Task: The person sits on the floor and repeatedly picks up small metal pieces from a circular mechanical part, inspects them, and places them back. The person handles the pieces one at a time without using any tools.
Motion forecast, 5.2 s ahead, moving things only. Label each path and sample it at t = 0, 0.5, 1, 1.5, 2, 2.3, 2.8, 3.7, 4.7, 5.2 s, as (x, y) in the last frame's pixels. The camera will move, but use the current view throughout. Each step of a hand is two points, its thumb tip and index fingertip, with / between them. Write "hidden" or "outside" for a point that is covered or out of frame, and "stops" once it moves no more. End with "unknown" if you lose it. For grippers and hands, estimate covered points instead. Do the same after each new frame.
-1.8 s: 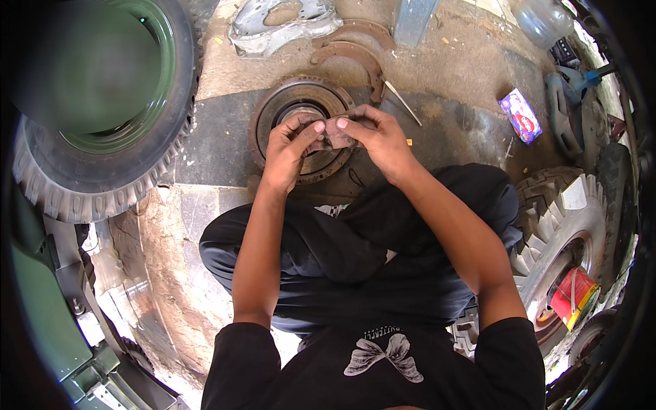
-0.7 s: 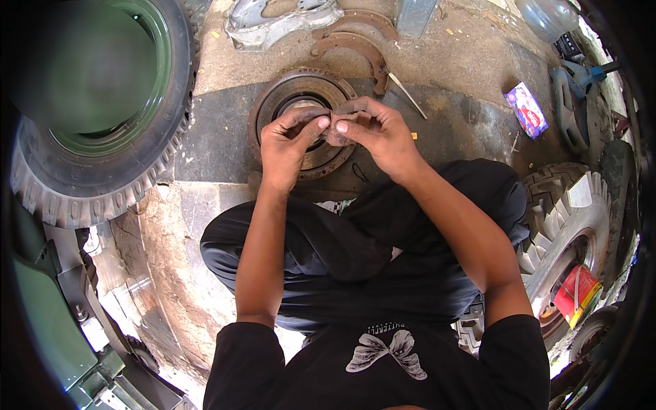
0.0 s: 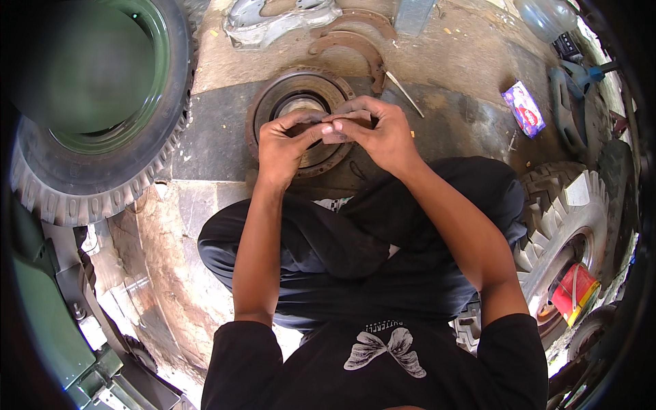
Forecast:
small brown piece of sandpaper: (336, 129) (336, 120) (339, 115) (343, 117) (342, 116) (346, 112) (383, 100) (370, 123) (371, 119) (369, 117)
left hand: (328, 127)/(324, 117) (325, 120)/(324, 110) (331, 116)/(326, 107) (332, 116)/(327, 109) (333, 113)/(330, 109) (335, 110)/(332, 107) (325, 112)/(321, 109) (333, 117)/(333, 113) (336, 119)/(337, 111) (331, 119)/(332, 110)
right hand: (336, 125)/(337, 113) (332, 130)/(333, 116) (331, 128)/(340, 114) (336, 129)/(341, 113) (335, 124)/(342, 109) (339, 118)/(340, 108) (369, 104)/(372, 102) (366, 126)/(366, 117) stops

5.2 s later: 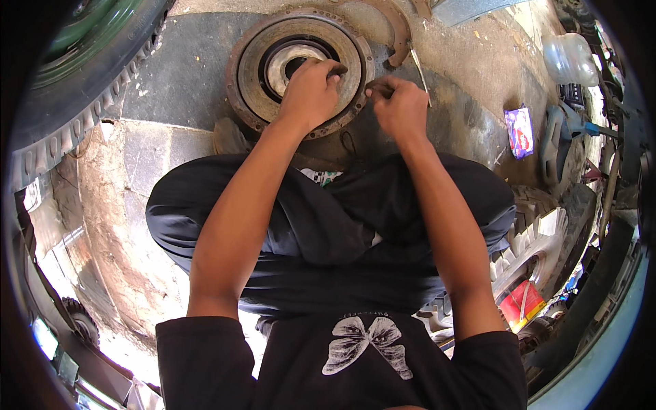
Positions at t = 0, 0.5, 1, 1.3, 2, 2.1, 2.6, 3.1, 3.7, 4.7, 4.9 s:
small brown piece of sandpaper: (378, 89) (378, 90) (384, 82) (380, 80) (385, 71) (387, 65) (387, 59) (377, 51) (379, 53) (378, 50) (377, 42)
left hand: (335, 78)/(337, 68) (333, 77)/(335, 68) (340, 75)/(334, 63) (339, 77)/(333, 65) (337, 77)/(334, 64) (337, 76)/(335, 62) (331, 75)/(329, 57) (327, 78)/(325, 57) (326, 76)/(320, 53) stops
right hand: (370, 94)/(374, 88) (370, 94)/(374, 89) (374, 88)/(379, 82) (371, 85)/(377, 79) (377, 72)/(385, 68) (377, 68)/(386, 65) (375, 59)/(384, 56) (368, 51)/(377, 49) (367, 52)/(378, 50) (364, 49)/(377, 48) (363, 45)/(379, 43)

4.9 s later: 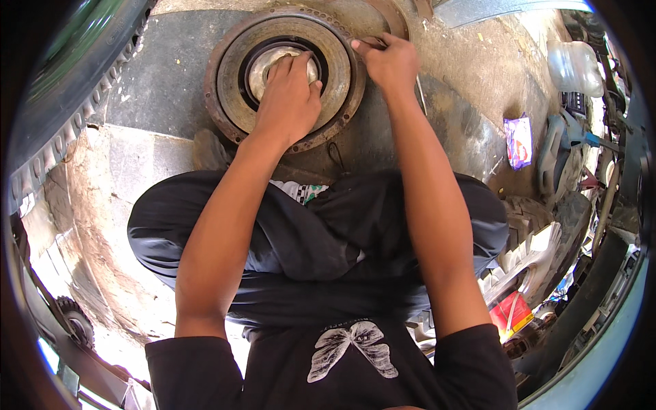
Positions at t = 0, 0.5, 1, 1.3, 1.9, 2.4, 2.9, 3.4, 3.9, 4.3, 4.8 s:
small brown piece of sandpaper: (369, 42) (370, 49) (367, 38) (365, 38) (382, 74) (328, 117) (328, 112) (328, 100) (331, 108) (326, 110) (317, 111)
left hand: (313, 82)/(304, 53) (314, 83)/(303, 53) (312, 79)/(305, 50) (311, 79)/(304, 50) (303, 93)/(307, 78) (318, 119)/(318, 109) (318, 125)/(319, 108) (294, 103)/(294, 88) (309, 115)/(306, 100) stops
right hand: (354, 45)/(371, 43) (351, 45)/(368, 43) (348, 40)/(365, 37) (348, 37)/(360, 33) (360, 75)/(361, 76) (324, 106)/(329, 101) (342, 106)/(343, 95) (348, 106)/(350, 90) (342, 108)/(339, 96) (333, 115)/(326, 101) (317, 117)/(323, 105)

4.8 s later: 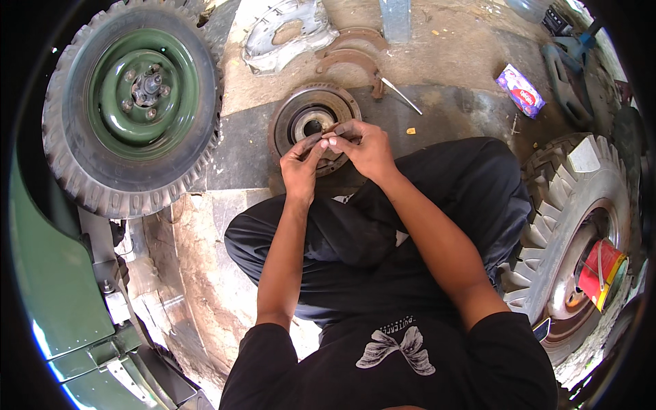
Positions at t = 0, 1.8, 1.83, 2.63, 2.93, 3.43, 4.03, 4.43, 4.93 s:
small brown piece of sandpaper: (330, 138) (376, 126) (374, 127) (371, 129) (367, 127) (361, 129) (343, 122) stops
round rusty metal flywheel: (315, 129) (315, 129) (328, 135) (319, 133) (319, 133) (320, 124) stops
left hand: (325, 142)/(324, 135) (277, 137)/(274, 134) (276, 133)/(271, 130) (270, 145)/(265, 140) (271, 142)/(271, 147) (312, 129)/(311, 127) (329, 122)/(333, 115) (331, 120)/(335, 113) (332, 128)/(337, 121)
right hand: (330, 141)/(334, 135) (377, 120)/(376, 119) (375, 123)/(373, 123) (372, 125)/(370, 125) (368, 118)/(362, 118) (360, 121)/(357, 120) (348, 116)/(348, 114) (341, 123)/(343, 117) (342, 120)/(349, 114)

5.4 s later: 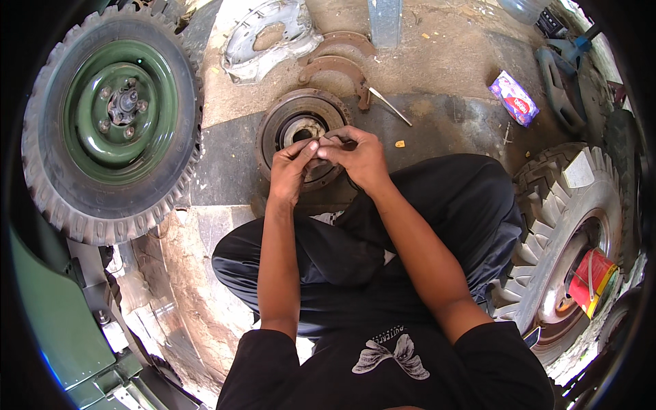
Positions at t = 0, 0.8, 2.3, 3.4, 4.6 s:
small brown piece of sandpaper: (327, 145) (374, 95) (353, 111) (355, 107) (363, 109)
left hand: (312, 143)/(322, 140) (326, 138)/(319, 129) (349, 151)/(311, 127) (351, 152)/(312, 120) (338, 136)/(313, 122)
right hand: (319, 151)/(328, 138) (365, 102)/(365, 97) (354, 114)/(353, 106) (352, 110)/(354, 102) (353, 115)/(365, 104)

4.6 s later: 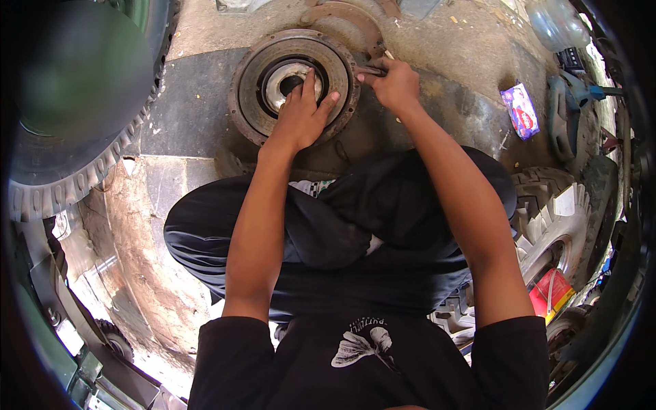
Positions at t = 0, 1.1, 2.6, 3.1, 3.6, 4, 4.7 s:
small brown piece of sandpaper: (369, 71) (368, 74) (364, 65) (353, 52) (336, 71) (336, 73) (362, 66)
left hand: (336, 95)/(306, 71) (350, 122)/(308, 71) (345, 114)/(301, 63) (324, 81)/(299, 59) (322, 75)/(322, 75) (320, 78)/(323, 74) (323, 72)/(322, 74)
right hand: (356, 74)/(372, 66) (358, 82)/(375, 72) (354, 69)/(363, 59) (345, 59)/(347, 48) (328, 79)/(328, 68) (325, 79)/(330, 77) (351, 74)/(359, 61)

